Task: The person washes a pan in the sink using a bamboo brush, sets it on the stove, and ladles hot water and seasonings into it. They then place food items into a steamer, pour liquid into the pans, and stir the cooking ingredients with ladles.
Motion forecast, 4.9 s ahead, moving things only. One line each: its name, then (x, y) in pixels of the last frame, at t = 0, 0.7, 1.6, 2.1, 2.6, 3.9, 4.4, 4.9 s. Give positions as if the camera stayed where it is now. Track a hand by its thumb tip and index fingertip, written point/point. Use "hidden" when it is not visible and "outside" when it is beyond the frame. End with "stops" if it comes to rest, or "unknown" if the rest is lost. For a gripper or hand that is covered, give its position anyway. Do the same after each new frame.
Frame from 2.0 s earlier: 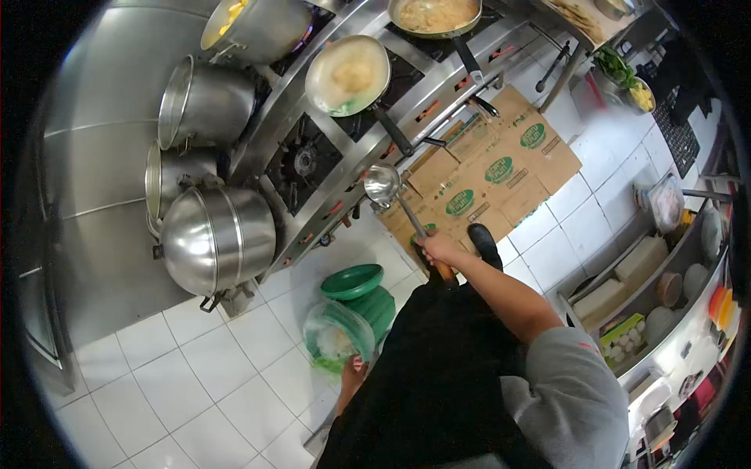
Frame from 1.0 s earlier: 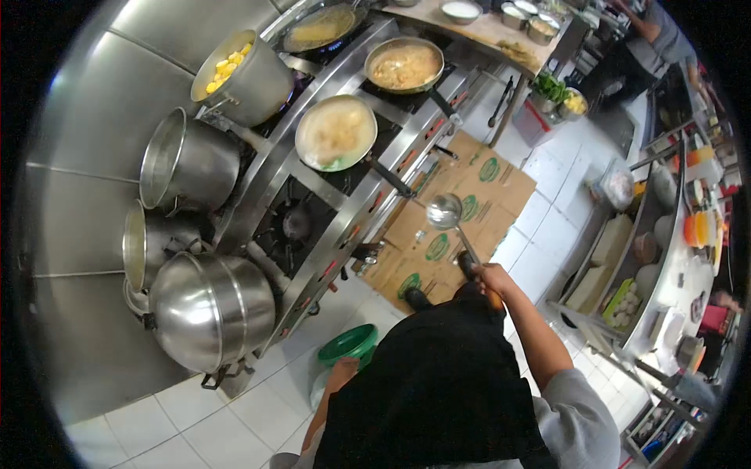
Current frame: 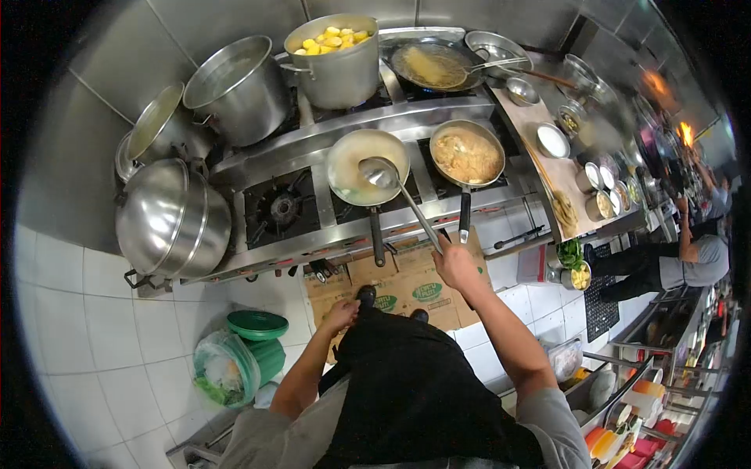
steel ladle with wooden handle: (406, 197) (372, 215) (358, 202) (400, 226) (554, 416) (558, 415) (565, 233) (535, 157)
small bunch of leafy greens: (349, 189) (346, 182) (334, 154) (374, 162) (592, 374) hidden outside hidden
left hand: (359, 301)/(358, 305) (320, 278)/(320, 281) (300, 290)/(298, 293) (353, 283)/(349, 283) (414, 305)/(409, 303) (375, 321)/(372, 320) (332, 329)/(328, 332) (443, 236)/(435, 235)
right hand: (437, 256)/(442, 241) (395, 248)/(382, 250) (385, 243)/(365, 242) (408, 278)/(390, 273) (505, 463)/(503, 447) (508, 458)/(511, 447) (551, 299)/(548, 285) (546, 213)/(551, 197)

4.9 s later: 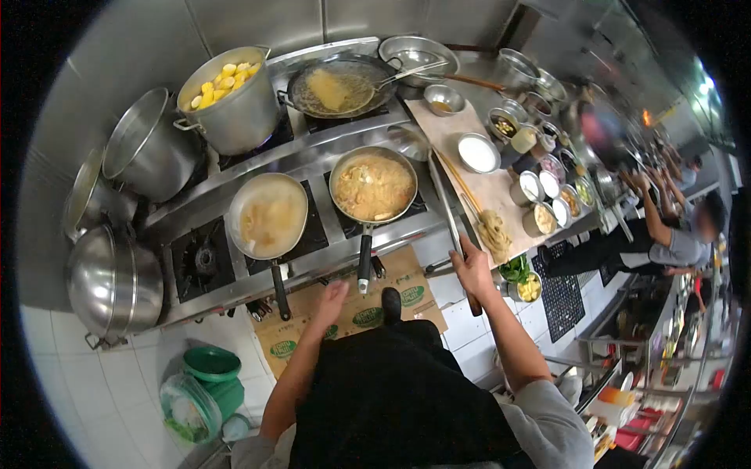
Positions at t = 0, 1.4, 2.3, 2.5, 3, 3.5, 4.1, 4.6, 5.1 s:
steel ladle with wooden handle: (439, 188) (432, 193) (431, 233) (427, 202) (430, 216) (443, 200) (435, 170) (413, 193) (410, 179)
black-handled frying pan of noodles and vegetables: (373, 185) (371, 186) (379, 178) (382, 163) (381, 167) (376, 185) stops
left hand: (342, 286)/(339, 282) (389, 247)/(382, 258) (380, 252)/(371, 260) (382, 253)/(375, 260) (382, 242)/(375, 247) (382, 250)/(379, 255) (378, 242)/(370, 254) (373, 236)/(368, 253) (371, 235)/(368, 250)
right hand: (454, 254)/(462, 233) (488, 251)/(481, 227) (484, 290)/(480, 267) (483, 264)/(478, 238) (490, 266)/(480, 245) (509, 253)/(499, 233) (482, 203)/(474, 183) (470, 215)/(457, 197) (457, 216)/(450, 197)

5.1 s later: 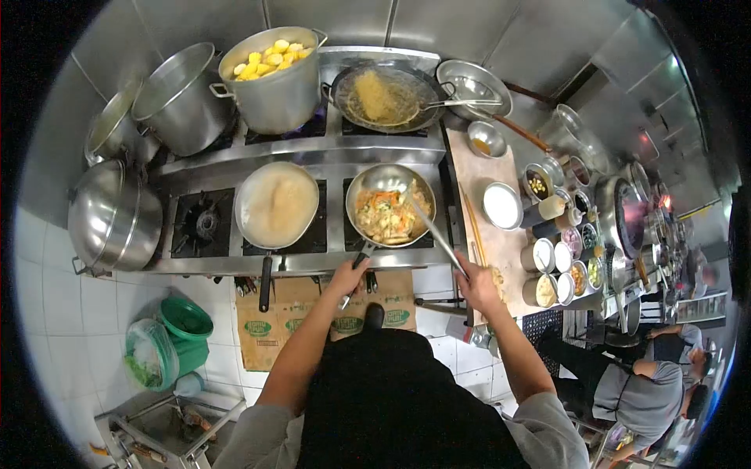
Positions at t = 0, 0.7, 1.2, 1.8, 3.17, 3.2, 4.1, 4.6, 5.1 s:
steel ladle with wooden handle: (424, 218) (429, 138) (446, 123) (422, 240) (506, 191) (507, 189) (502, 194) stops
crumpled tan cloth: (498, 281) (498, 281) (498, 281) (498, 281) (498, 281) (498, 281) (503, 285) (416, 254) (276, 263)
left hand: (368, 259)/(362, 271) (303, 335)/(308, 343) (296, 344)/(296, 351) (287, 344)/(284, 350) (325, 346)/(316, 348) (324, 349)/(315, 351) (315, 359)/(306, 365) (254, 377)/(254, 380) (220, 397)/(222, 400)
right hand: (458, 269)/(458, 248) (429, 163)/(424, 165) (448, 166)/(442, 160) (449, 322)/(447, 301) (498, 244)/(510, 229) (500, 238)/(511, 223) (499, 301)/(505, 289) (405, 263)/(416, 252) (280, 282)/(278, 272)

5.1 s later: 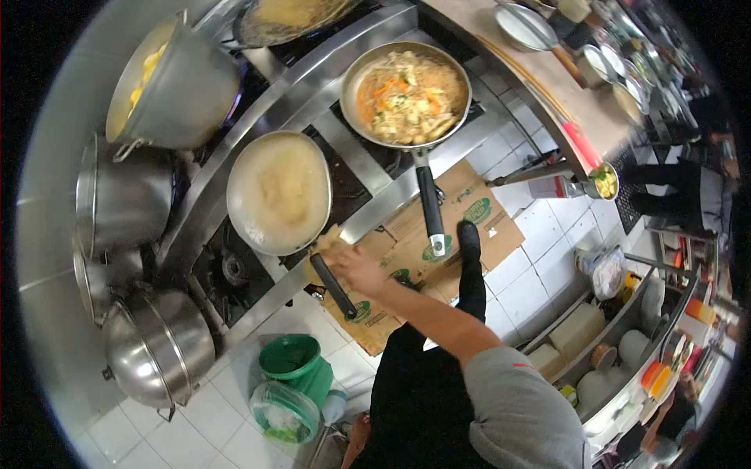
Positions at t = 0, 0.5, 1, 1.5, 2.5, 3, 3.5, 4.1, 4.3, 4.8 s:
steel ladle with wooden handle: (534, 29) (534, 29) (534, 29) (534, 29) outside (496, 59) (469, 114) (453, 114) (488, 83) (475, 108)
crumpled tan cloth: (326, 252) (484, 125) (434, 49) (537, 212) (604, 129) stops
left hand: (368, 417)/(371, 417) (375, 394)/(378, 397) (405, 355)/(408, 361) (395, 356)/(397, 358) (422, 203)/(433, 218) (435, 192)/(440, 209) (440, 191)/(451, 207) (437, 192)/(447, 208) stops
right hand: (346, 269)/(335, 260) (497, 142)/(489, 122) (448, 63)/(437, 50) (550, 209)/(541, 194) (557, 55)/(554, 38) (571, 130)/(560, 97) (533, 185)/(526, 151) (543, 153)/(520, 124) (573, 134)/(551, 103) (575, 136)/(550, 110)

